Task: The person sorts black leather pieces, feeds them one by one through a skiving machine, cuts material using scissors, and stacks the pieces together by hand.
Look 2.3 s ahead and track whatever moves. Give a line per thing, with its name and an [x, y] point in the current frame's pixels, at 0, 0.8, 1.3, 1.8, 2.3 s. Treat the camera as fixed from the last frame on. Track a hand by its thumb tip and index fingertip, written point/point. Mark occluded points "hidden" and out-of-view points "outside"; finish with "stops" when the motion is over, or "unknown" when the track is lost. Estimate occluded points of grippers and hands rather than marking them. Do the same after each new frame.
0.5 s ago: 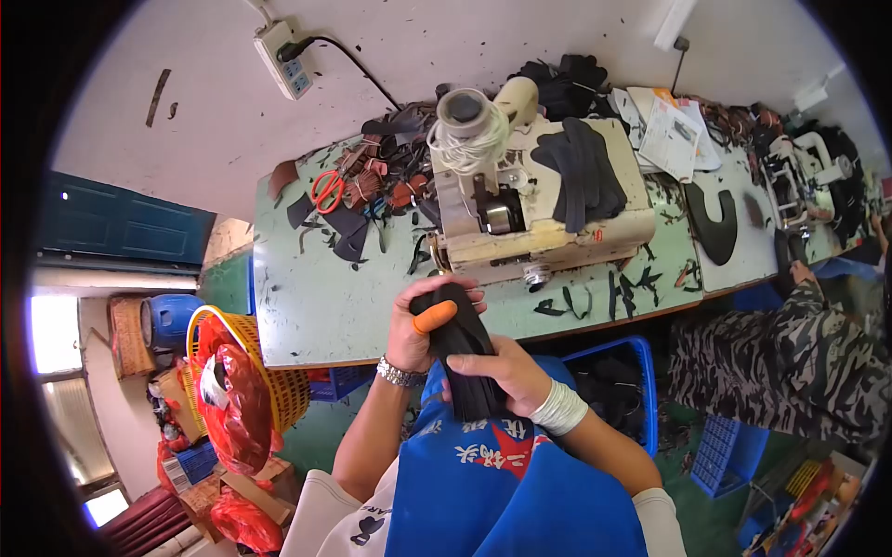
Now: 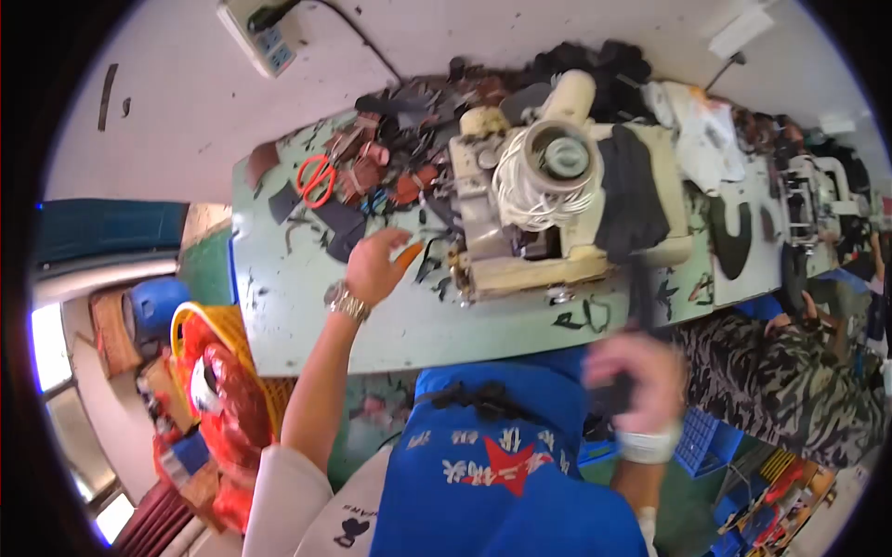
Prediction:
stack of black leather pieces: [630, 341] [581, 342] [613, 362] [591, 341] [585, 343]
left hand: [429, 256]/[423, 239] [383, 353]/[374, 340] [390, 298]/[387, 287] [428, 205]/[432, 181] [433, 206]/[439, 171]
right hand: [596, 367]/[587, 354] [570, 363]/[567, 355] [593, 378]/[593, 370] [577, 363]/[578, 353] [570, 365]/[572, 354]

